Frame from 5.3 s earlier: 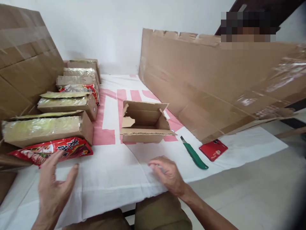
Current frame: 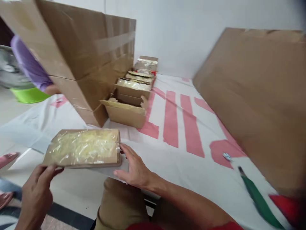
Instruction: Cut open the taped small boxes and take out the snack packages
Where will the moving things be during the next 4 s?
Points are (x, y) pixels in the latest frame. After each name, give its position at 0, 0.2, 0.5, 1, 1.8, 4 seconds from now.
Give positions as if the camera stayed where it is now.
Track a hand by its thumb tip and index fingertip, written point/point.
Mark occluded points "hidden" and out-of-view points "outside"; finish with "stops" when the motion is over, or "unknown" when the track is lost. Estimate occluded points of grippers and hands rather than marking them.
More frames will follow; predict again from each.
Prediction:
small taped cardboard box: (84, 148) (140, 164) (198, 169) (206, 168) (195, 165) (193, 165)
green utility knife: (258, 199) (258, 199) (258, 199) (252, 191) (208, 162) (238, 174)
right hand: (113, 174)/(117, 144) (164, 186)/(165, 161) (207, 188)/(208, 170) (255, 200)/(255, 193) (213, 166)/(200, 160) (234, 173)/(257, 184)

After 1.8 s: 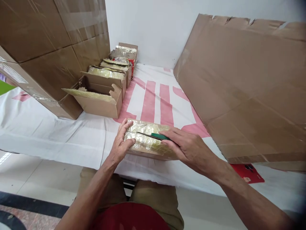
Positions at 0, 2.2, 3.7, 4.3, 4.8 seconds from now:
small taped cardboard box: (148, 139) (157, 143) (163, 147) (156, 151) (157, 150)
green utility knife: (162, 137) (184, 143) (203, 162) (225, 175) (225, 175)
left hand: (133, 139)/(133, 123) (132, 141)/(131, 124) (131, 147)/(125, 135) (133, 153)/(125, 154) (131, 148)/(135, 143)
right hand: (164, 139)/(158, 137) (183, 144)/(196, 149) (198, 161)/(195, 154) (187, 175)/(182, 171) (175, 166)/(169, 158)

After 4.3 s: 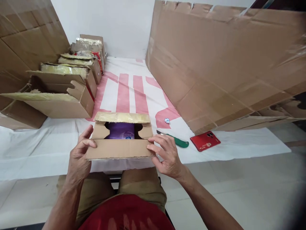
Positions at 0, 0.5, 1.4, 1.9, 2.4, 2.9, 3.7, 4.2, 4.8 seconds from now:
small taped cardboard box: (121, 137) (121, 136) (125, 131) (127, 133) (123, 133) (124, 133) (127, 134) (131, 126) (131, 126)
purple soft pack: (121, 131) (121, 131) (121, 131) (121, 131) (121, 131) (118, 130) (116, 129) (114, 104) (119, 113)
left hand: (100, 145)/(94, 149) (97, 141)/(101, 135) (102, 145)/(107, 137) (102, 147)/(112, 141) (105, 139)/(89, 120) (105, 139)/(88, 126) (108, 139)/(93, 126) (88, 139)/(58, 122) (107, 137)/(83, 94)
right hand: (154, 152)/(147, 149) (140, 146)/(137, 142) (128, 130)/(130, 128) (132, 131)/(134, 133) (162, 127)/(161, 132) (131, 132)/(131, 136) (132, 130)/(127, 132) (147, 95)/(140, 101) (175, 111)/(164, 81)

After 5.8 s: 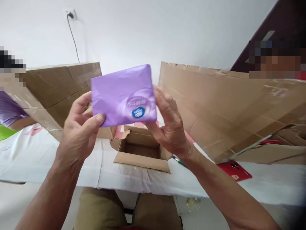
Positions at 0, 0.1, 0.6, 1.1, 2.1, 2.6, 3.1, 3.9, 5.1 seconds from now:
small taped cardboard box: (142, 151) (142, 151) (142, 151) (142, 151) (133, 141) (80, 149) (83, 147) (88, 137) (93, 126)
purple soft pack: (124, 96) (85, 124) (75, 154) (90, 136) (91, 129) (91, 129) (91, 129) hidden hidden
left hand: (104, 112)/(95, 91) (75, 142)/(60, 119) (75, 161)/(70, 151) (92, 142)/(88, 136) (123, 163)/(121, 153) (69, 176)/(61, 178) (88, 175)/(82, 175) (100, 157)/(96, 156) (101, 141)/(97, 138)
right hand: (144, 117)/(145, 90) (117, 147)/(112, 118) (93, 170)/(93, 150) (102, 152)/(103, 138) (158, 166)/(160, 157) (110, 170)/(112, 150) (108, 168)/(111, 148) (108, 159)/(112, 141) (110, 145)/(113, 133)

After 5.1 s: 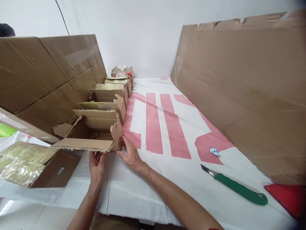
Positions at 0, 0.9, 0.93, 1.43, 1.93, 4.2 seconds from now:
small taped cardboard box: (36, 165) (36, 165) (36, 165) (30, 165) (20, 193) (133, 189)
left hand: (106, 150)/(101, 145) outside outside outside outside (105, 150)/(98, 150)
right hand: (117, 152)/(120, 136) (122, 163)/(117, 163) (120, 167)/(116, 167) (54, 194)/(57, 165) outside/(64, 184) (119, 131)/(116, 133)

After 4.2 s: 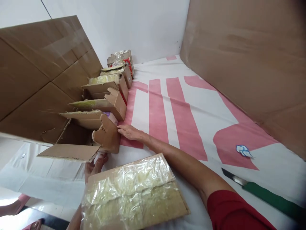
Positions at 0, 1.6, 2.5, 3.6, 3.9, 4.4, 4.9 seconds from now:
small taped cardboard box: (86, 136) (76, 142) stops
green utility knife: (268, 197) (268, 197) outside outside outside outside outside
small taped cardboard box: (134, 195) (152, 155) (153, 155) (154, 161) (151, 187) stops
left hand: (102, 153)/(96, 152) (119, 170)/(126, 173) (113, 174)/(125, 165) (121, 163)/(118, 144) (115, 228)/(116, 213) outside/(148, 222) outside
right hand: (117, 130)/(115, 132) (214, 176)/(200, 162) outside/(272, 219) outside unknown

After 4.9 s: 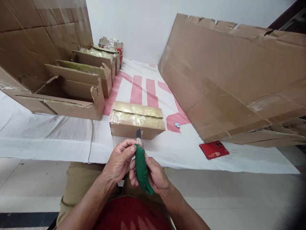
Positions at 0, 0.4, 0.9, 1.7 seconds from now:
green utility knife: (142, 165) (143, 162) (146, 167) (152, 183)
left hand: (138, 146)/(136, 146) (140, 150)/(137, 149) (143, 153)/(140, 152) (145, 158)/(142, 158)
right hand: (144, 152)/(134, 166) (152, 142)/(152, 138) (151, 141)/(150, 144) (193, 158)/(190, 161)

